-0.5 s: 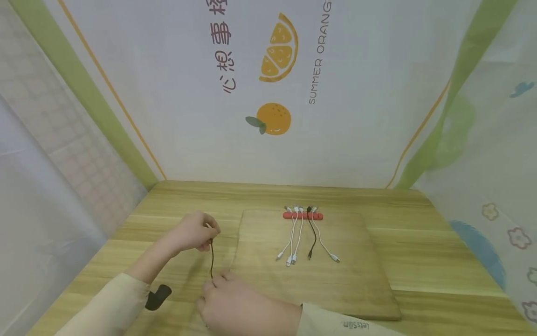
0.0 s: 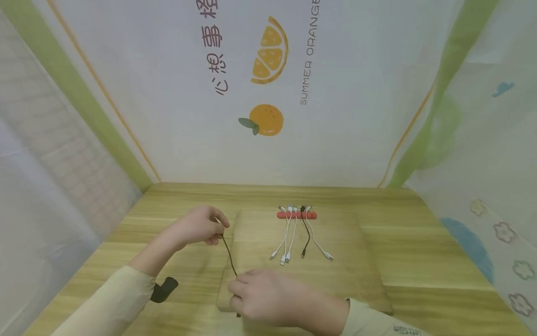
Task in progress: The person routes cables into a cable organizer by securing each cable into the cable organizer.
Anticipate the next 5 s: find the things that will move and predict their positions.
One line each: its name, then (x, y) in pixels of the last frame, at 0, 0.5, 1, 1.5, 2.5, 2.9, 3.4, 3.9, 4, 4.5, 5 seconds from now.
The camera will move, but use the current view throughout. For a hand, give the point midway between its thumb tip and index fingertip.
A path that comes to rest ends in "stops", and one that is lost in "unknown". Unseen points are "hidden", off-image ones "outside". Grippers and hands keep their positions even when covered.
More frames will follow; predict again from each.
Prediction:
black cable: (231, 260) (269, 252) (311, 238) (323, 236) (314, 236) stops
left hand: (222, 230) (260, 216) (300, 207) (314, 208) (305, 207) (309, 207) (303, 206) (301, 225) (301, 233) (296, 251) (296, 262)
right hand: (240, 301) (277, 284) (313, 262) (326, 256) (312, 257) (318, 258) (320, 261) (310, 258) (311, 260) (307, 266) (303, 274)

